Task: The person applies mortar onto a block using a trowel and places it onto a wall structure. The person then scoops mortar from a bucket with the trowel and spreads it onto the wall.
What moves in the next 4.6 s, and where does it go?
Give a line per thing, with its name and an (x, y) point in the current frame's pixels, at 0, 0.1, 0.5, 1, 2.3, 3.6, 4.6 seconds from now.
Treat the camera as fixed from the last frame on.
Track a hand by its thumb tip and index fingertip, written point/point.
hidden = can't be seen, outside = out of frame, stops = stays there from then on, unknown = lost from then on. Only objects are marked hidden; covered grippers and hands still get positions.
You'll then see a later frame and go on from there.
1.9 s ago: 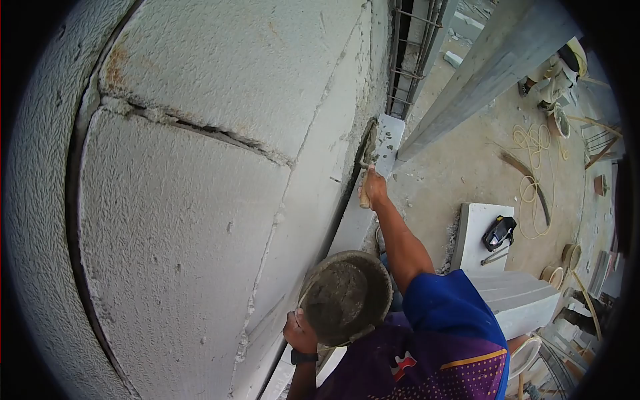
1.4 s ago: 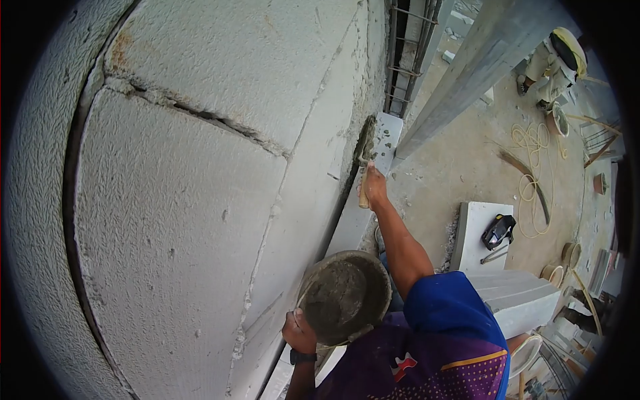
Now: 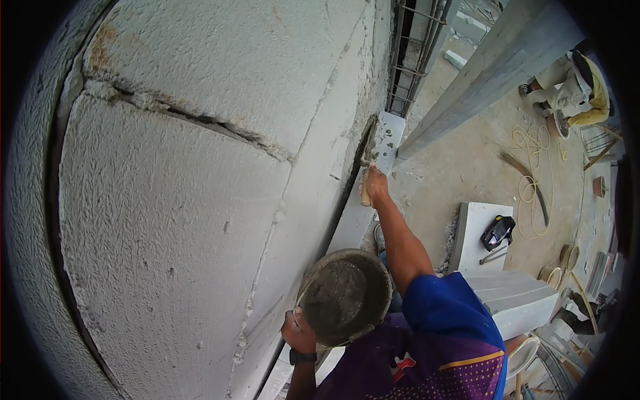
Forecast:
plastic mortar bucket: (344, 297) (345, 296) (344, 297) (345, 299) (344, 300) (339, 313) (333, 325)
wooden-handled trowel: (368, 158) (368, 157) (376, 182) (368, 161) (382, 178) (368, 276) (364, 325)
right hand: (372, 163)/(365, 174) (372, 158)/(364, 170) (378, 191)/(366, 200) (375, 169)/(368, 180) (386, 190)/(378, 201) (391, 307)/(403, 293) (385, 342)/(395, 328)

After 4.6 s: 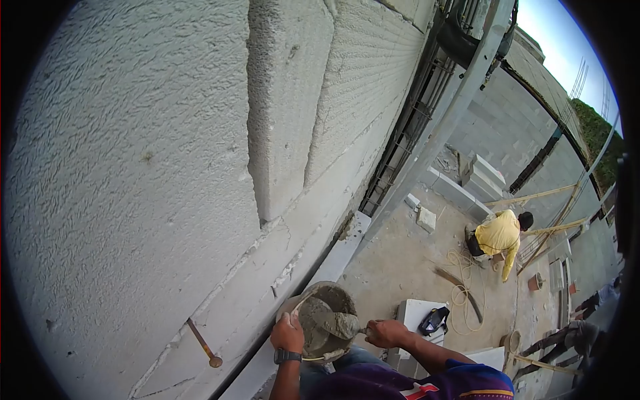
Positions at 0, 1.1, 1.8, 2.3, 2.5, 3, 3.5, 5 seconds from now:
wooden-handled trowel: (348, 327) (330, 299) (331, 323) (329, 323) (339, 307) (338, 312) (338, 317) (344, 316)
right hand: (369, 338)/(373, 330) (338, 315)/(341, 313) (345, 335)/(346, 332) (340, 338)/(342, 336) (349, 319)/(351, 318) (356, 325)/(357, 324) (353, 331)/(355, 329) (356, 333)/(356, 328)

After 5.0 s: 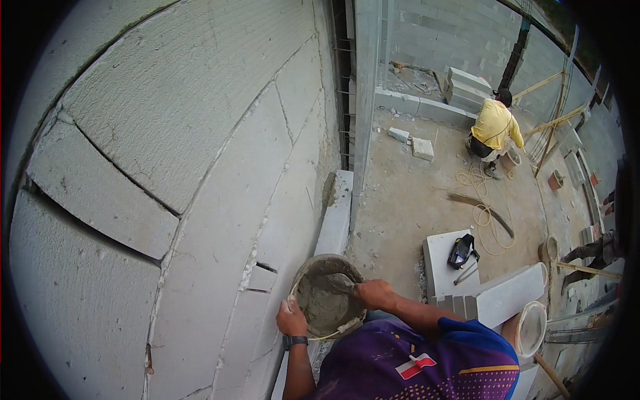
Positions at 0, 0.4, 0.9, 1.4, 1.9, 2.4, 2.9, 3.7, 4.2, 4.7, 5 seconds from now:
plastic mortar bucket: (328, 296) (326, 299) (324, 298) (325, 285) (324, 280) (327, 285) (327, 290) (333, 303) (320, 379) outside outside
wooden-handled trowel: (346, 286) (345, 291) (342, 284) (344, 272) (336, 258) (345, 284) (346, 292) (349, 281) (333, 319) outside outside
left hand: (291, 297)/(291, 305) (292, 301)/(292, 309) (291, 299)/(292, 308) (288, 288)/(288, 297) (291, 281)/(290, 291) (297, 293)/(301, 302) (300, 309)/(307, 318) (325, 326)/(324, 335) (334, 392)/(334, 392) outside outside
right hand: (362, 300)/(362, 293) (360, 305)/(364, 296) (359, 297)/(364, 287) (359, 279)/(359, 278) (356, 257)/(355, 254) (362, 274)/(357, 267) (365, 283)/(359, 275) (374, 269)/(369, 263) (364, 306)/(356, 300) outside outside

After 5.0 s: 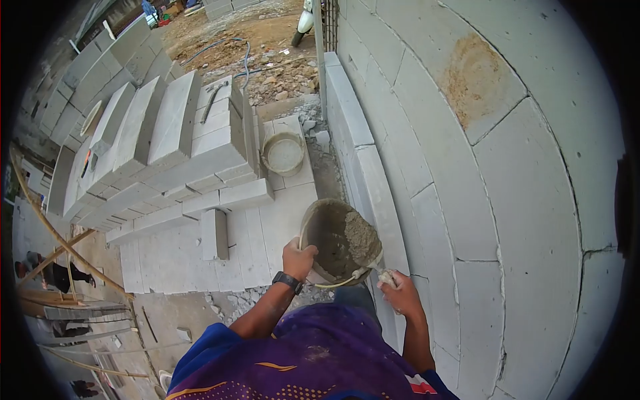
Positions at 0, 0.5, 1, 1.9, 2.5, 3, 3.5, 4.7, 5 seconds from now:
plastic mortar bucket: (337, 242) (332, 136) (318, 90) (323, 73) (331, 46) (327, 53) (325, 62) (322, 64) (327, 56)
wooden-handled trowel: (367, 248) (373, 121) (349, 59) (338, 43) (352, 66) (325, 72) (329, 63) (346, 61) (342, 65)
left hand: (313, 249)/(311, 244) (309, 145)/(308, 144) (298, 93)/(298, 95) (308, 76)/(307, 78) (320, 46)/(314, 46) (320, 53)/(316, 53) (305, 62)/(305, 62) (307, 65)/(305, 67) (315, 57)/(312, 58)
right hand: (380, 285)/(382, 278) (383, 147)/(385, 145) (351, 71)/(351, 73) (342, 48)/(339, 50) (355, 76)/(359, 75) (334, 76)/(332, 78) (339, 71)/(340, 73) (346, 70)/(346, 72) (350, 74)/(352, 72)

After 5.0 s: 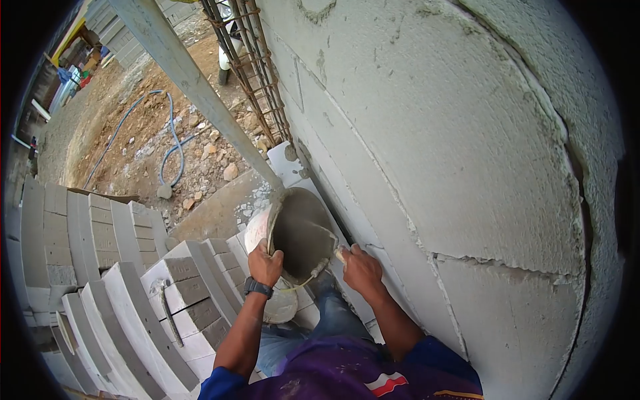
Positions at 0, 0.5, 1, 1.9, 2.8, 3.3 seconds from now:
wooden-handled trowel: (324, 237) (312, 254) (300, 258) (327, 223) (311, 246) (308, 240)
left hand: (277, 251)/(271, 249) (289, 246)/(282, 242) (278, 240)/(272, 238) (269, 244)/(268, 242) (281, 245)/(275, 239) (281, 243)/(273, 239)
right hand: (346, 265)/(345, 251) (319, 263)/(321, 256) (316, 277)/(313, 265) (341, 243)/(328, 242) (327, 263)/(327, 260) (325, 261)/(324, 255)

